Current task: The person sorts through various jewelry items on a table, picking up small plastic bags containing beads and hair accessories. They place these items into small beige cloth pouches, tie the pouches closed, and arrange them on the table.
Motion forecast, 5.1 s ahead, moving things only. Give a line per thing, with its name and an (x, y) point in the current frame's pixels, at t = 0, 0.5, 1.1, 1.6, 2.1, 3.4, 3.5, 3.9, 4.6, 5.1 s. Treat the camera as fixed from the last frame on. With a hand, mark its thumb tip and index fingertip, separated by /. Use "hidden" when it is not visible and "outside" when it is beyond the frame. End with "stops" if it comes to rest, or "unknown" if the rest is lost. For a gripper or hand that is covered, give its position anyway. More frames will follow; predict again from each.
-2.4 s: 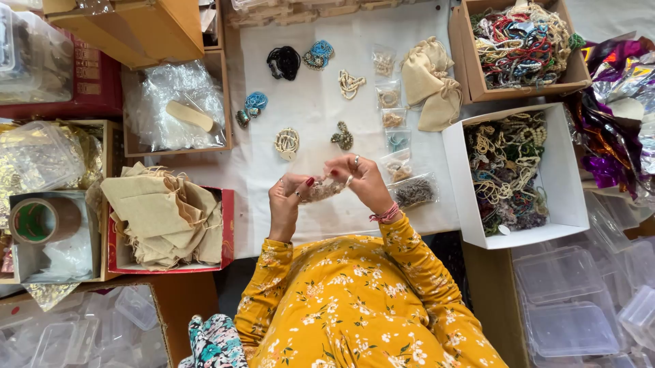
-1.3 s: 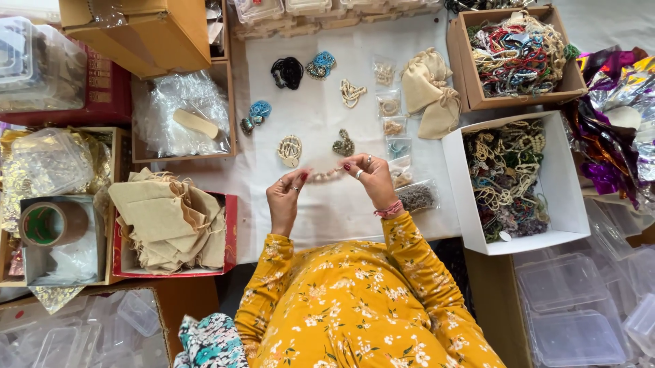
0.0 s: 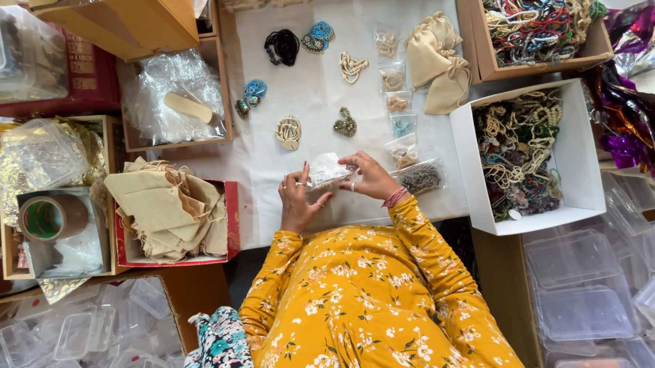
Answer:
clear packet of pinkish-brown beads: (329, 174) (330, 177) (337, 176) (360, 179) (345, 180) stops
left hand: (329, 195)/(307, 163) (316, 185)/(311, 182) (322, 184)/(321, 178) (328, 187)/(327, 185) (254, 149)/(255, 143) (163, 122)/(132, 116) (157, 127)/(135, 124) (151, 117)/(152, 124) (189, 130)/(159, 125) (189, 127)/(162, 128)
right hand: (341, 187)/(339, 163) (343, 178)/(345, 170) (354, 177)/(359, 152) (376, 182)/(388, 163) (355, 170)/(353, 148) (354, 180)/(353, 165) (354, 180)/(353, 166) (356, 182)/(355, 168) (359, 185)/(360, 171) (362, 184)/(365, 169)

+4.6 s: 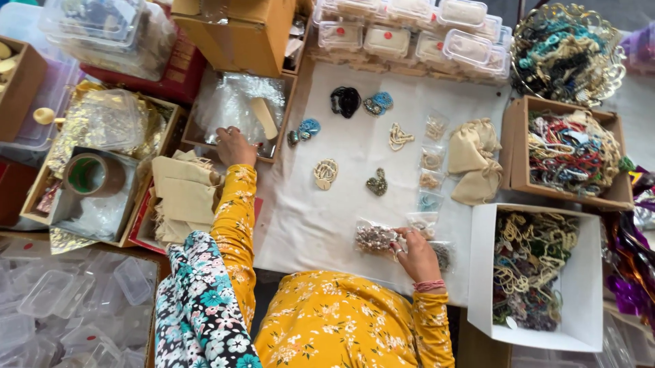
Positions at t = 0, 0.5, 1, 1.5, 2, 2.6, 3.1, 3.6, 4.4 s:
clear packet of pinkish-brown beads: (378, 238) (380, 238) (379, 238) (379, 243) (397, 244) stops
small clear plastic bag: hidden hidden hidden (231, 107) (358, 191) (407, 199) (436, 199) (423, 189) (415, 196)
small clear plastic bag: hidden hidden hidden (231, 107) (357, 189) (338, 180) (227, 112) (233, 112) (239, 108)
oblong pale wooden block: (264, 118) (264, 118) (264, 118) (264, 118) (264, 118) (264, 118) (264, 118) (260, 116) (229, 112)
left hand: (256, 144)/(234, 131) (255, 141)/(232, 134) (247, 126)/(241, 125) (235, 108)/(230, 111) (360, 202)/(350, 191) (342, 196)/(347, 194) (242, 135)/(228, 119) (253, 112)/(239, 117) (256, 132)/(225, 126)
right hand: (393, 245)/(397, 232) (397, 245)/(403, 232) (396, 246)/(402, 234) (394, 244)/(397, 229) (375, 220)/(395, 193) (418, 221)/(420, 213) (422, 218)/(421, 208) (417, 215)/(415, 208) (412, 218)/(410, 211)

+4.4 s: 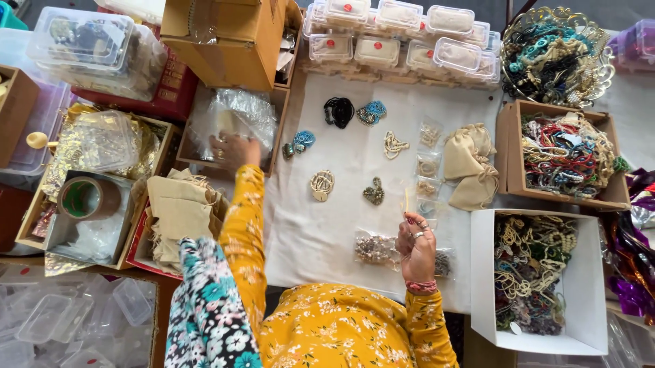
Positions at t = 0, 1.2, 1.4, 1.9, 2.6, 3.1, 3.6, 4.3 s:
small clear plastic bag: (412, 200) (356, 220) (367, 226) (383, 259) (401, 249) (376, 241) (380, 221) (383, 239)
oblong pale wooden block: (225, 125) (246, 126) stops
left hand: (253, 143)/(222, 139) (340, 224)/(341, 227) (351, 236)/(317, 209) (387, 294)/(391, 261) (402, 280)/(398, 263) (369, 240)/(369, 233) (371, 221)/(367, 217) (383, 233)/(383, 230)
right hand: (411, 223)/(409, 215) (389, 237)/(378, 240) (396, 242)/(385, 249) (395, 248)/(389, 268) (401, 246)/(398, 258) (371, 237)/(378, 228) (393, 220)/(390, 214) (381, 237)/(373, 229)

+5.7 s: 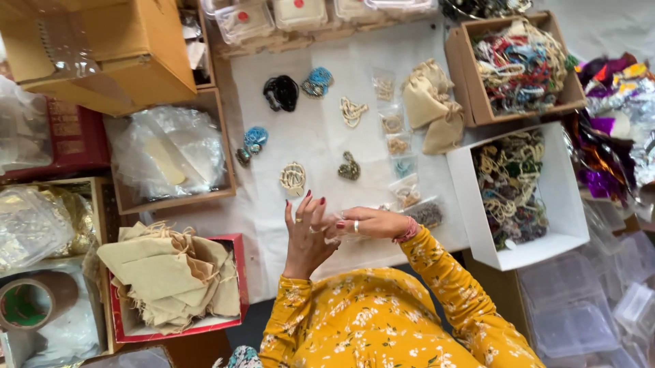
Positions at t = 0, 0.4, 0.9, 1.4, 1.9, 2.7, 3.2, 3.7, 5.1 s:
black bead necklace bundle: (280, 93) (280, 93) (310, 131) (364, 188) (357, 232) (348, 243) (339, 248) (316, 231) (330, 226)
small clear plastic bag: (334, 225) (297, 206) (297, 207) (314, 227) (324, 239) (333, 244) (334, 246) (315, 220) (333, 220)
left hand: (338, 239)/(331, 210) (317, 213)/(268, 184) (318, 213)/(266, 188) (332, 233)/(288, 201) (344, 253)/(306, 212) (352, 261)/(298, 215) (315, 238)/(338, 214) (293, 222)/(307, 198) (323, 242)/(292, 213)
right hand: (346, 226)/(334, 224) (286, 112)/(286, 86) (311, 146)/(300, 137) (378, 182)/(364, 164) (370, 225)/(349, 213) (351, 243)/(334, 232) (359, 249)/(336, 235) (368, 218)/(367, 195) (354, 230)/(349, 213)

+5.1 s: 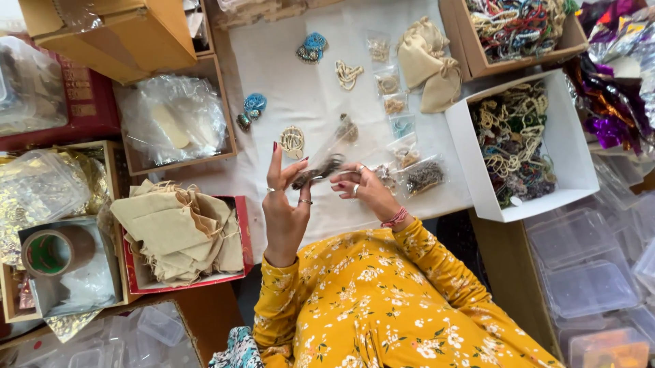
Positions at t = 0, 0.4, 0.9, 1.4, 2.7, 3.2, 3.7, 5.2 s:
black bead necklace bundle: (318, 172) (331, 178) (333, 183) (331, 184) (334, 174) (338, 180) (367, 154) (353, 142)
small clear plastic bag: (321, 167) (328, 176) (326, 183) (330, 183) (334, 174) (336, 177) (367, 149) (351, 137)
left hand: (310, 182)/(275, 146) (307, 180)/(290, 156) (281, 182)/(314, 157) (312, 180)/(326, 176) (317, 181)/(312, 178) (320, 182)/(319, 173) (318, 185)/(319, 179) (314, 177)/(315, 171)
right hand: (345, 182)/(341, 167) (344, 186)/(339, 175) (348, 190)/(345, 178) (355, 171)/(352, 173) (355, 174)/(353, 165) (355, 172)/(351, 161) (382, 155)/(384, 144) (332, 178)/(335, 144)

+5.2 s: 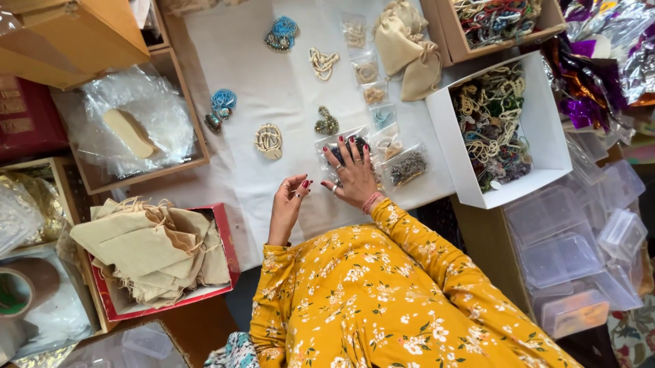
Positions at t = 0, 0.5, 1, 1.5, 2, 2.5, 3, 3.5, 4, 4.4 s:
olive-gold bead necklace bundle: (325, 122) (325, 122) (325, 122) (325, 128) (320, 125) (255, 72) (235, 67) stops
left hand: (305, 185)/(305, 178) (305, 188)/(305, 180) (293, 186)/(291, 178) (241, 172)/(237, 167) (207, 125)/(186, 118) (208, 124)/(184, 114) (214, 122)/(177, 117) (210, 121)/(176, 116) (176, 113)/(156, 109) (164, 122)/(165, 117)
right hand: (323, 184)/(325, 150) (338, 182)/(338, 153) (322, 150)/(318, 120) (323, 145)/(314, 126) (323, 139)/(315, 125) (258, 82)/(251, 76) (261, 108)/(258, 85) (282, 140)/(279, 120) (288, 153)/(284, 141) (291, 142)/(288, 132)

